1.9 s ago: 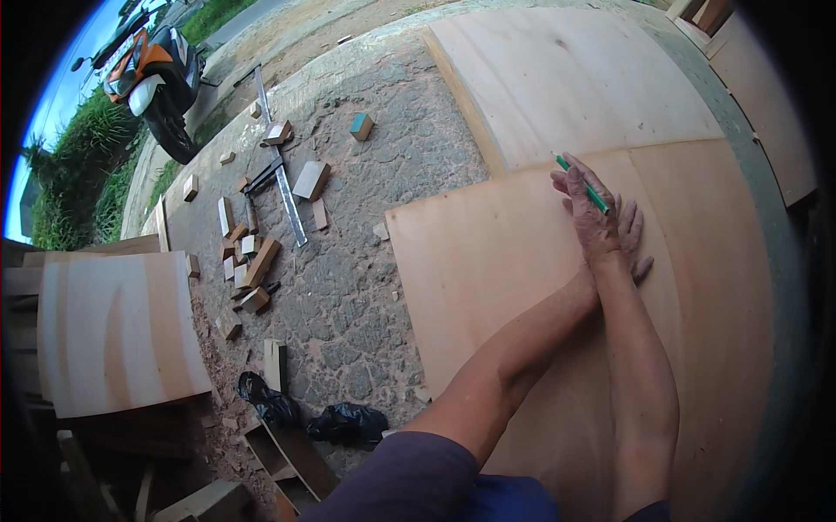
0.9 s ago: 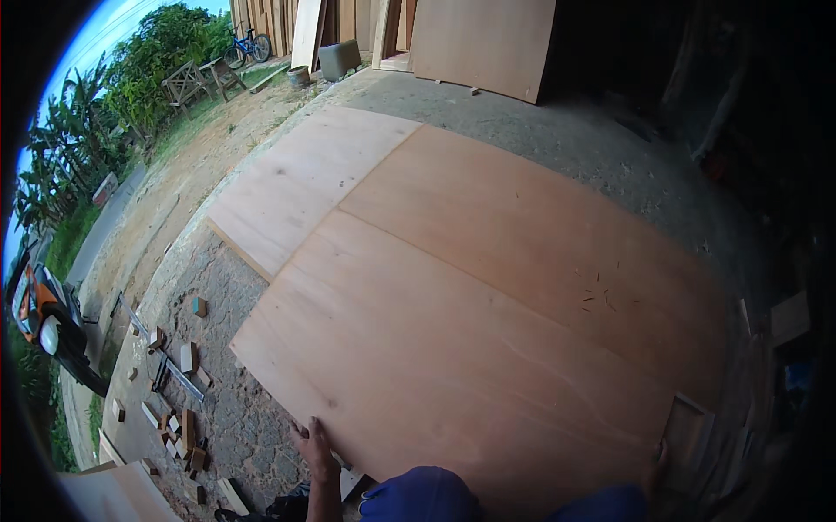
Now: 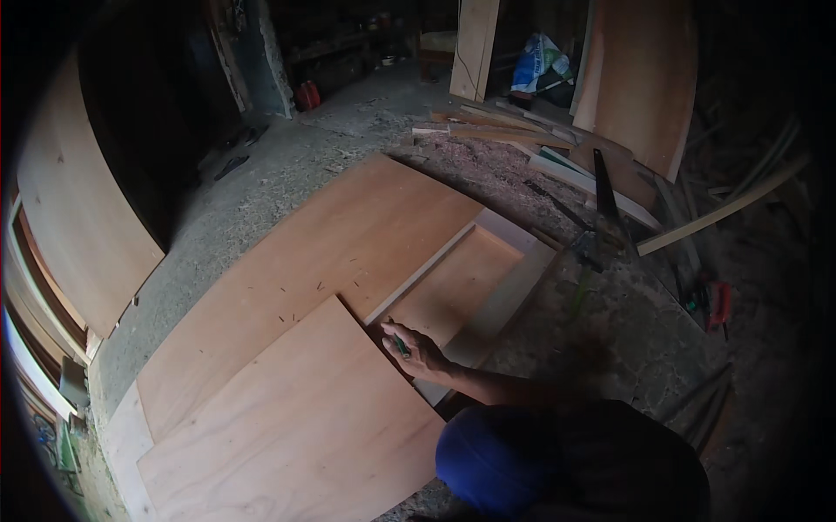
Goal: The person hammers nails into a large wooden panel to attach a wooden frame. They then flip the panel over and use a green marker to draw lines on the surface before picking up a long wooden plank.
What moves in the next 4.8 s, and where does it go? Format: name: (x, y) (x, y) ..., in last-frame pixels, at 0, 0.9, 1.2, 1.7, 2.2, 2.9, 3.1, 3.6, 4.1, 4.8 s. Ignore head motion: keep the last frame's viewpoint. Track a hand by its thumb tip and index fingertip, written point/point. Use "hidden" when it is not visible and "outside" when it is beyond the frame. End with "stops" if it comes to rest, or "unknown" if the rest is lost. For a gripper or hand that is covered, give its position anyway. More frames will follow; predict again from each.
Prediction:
green marker: (398, 343) (546, 373) (485, 411) (484, 420) (590, 451) (697, 463) hidden hidden hidden hidden
thin plywood sheet: (300, 424) (345, 401) stops
left hand: outside (380, 494)/(366, 461) (436, 452)/(422, 420) (564, 425)/(547, 396) (700, 419)/(657, 399) (366, 471)/(356, 459) (300, 482)/(303, 472) (521, 267)/(477, 286) unknown
right hand: (385, 342)/(383, 325) (527, 385)/(506, 371) (492, 414)/(488, 402) (497, 421)/(495, 407) (529, 477)/(537, 476) (696, 483)/(680, 496) unknown

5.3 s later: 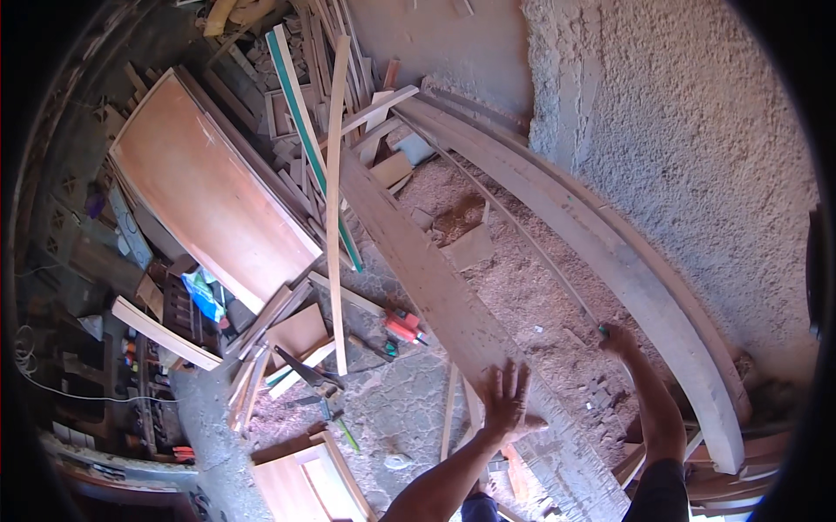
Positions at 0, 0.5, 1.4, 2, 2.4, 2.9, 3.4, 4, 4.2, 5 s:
green marker: (602, 330) (619, 508) hidden hidden hidden outside outside (347, 511) stops
long narrow wooden plank: (536, 248) (527, 358) (332, 462) outside outside outside outside outside outside outside
left hand: (549, 423)/(530, 365) (552, 398)/(527, 355) outside/(380, 509) outside outside outside outside stops
right hand: (607, 343)/(608, 336) outside/(600, 512) outside outside outside outside outside (352, 511)/(341, 514) stops

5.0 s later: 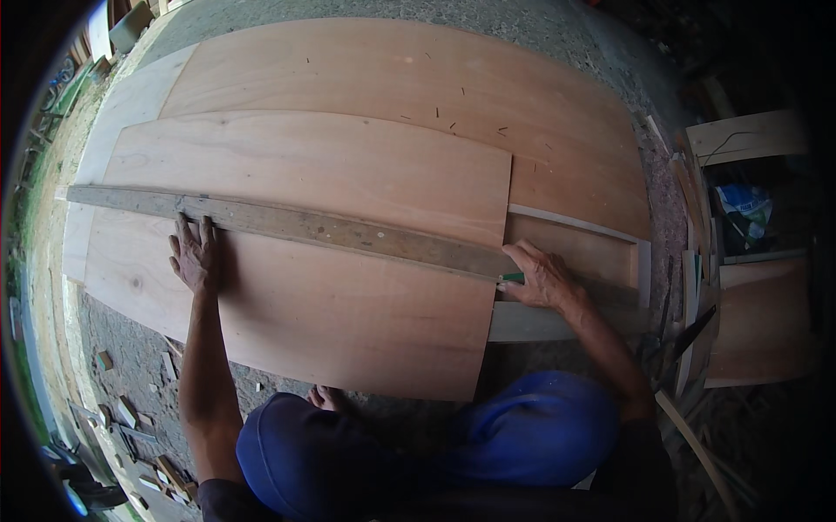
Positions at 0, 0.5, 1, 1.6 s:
long narrow wooden plank: (353, 235) (270, 211) (221, 204) (223, 209)
right hand: (506, 287)/(507, 249) (514, 281)/(511, 246) (523, 282)/(525, 244) (527, 285)/(527, 247)

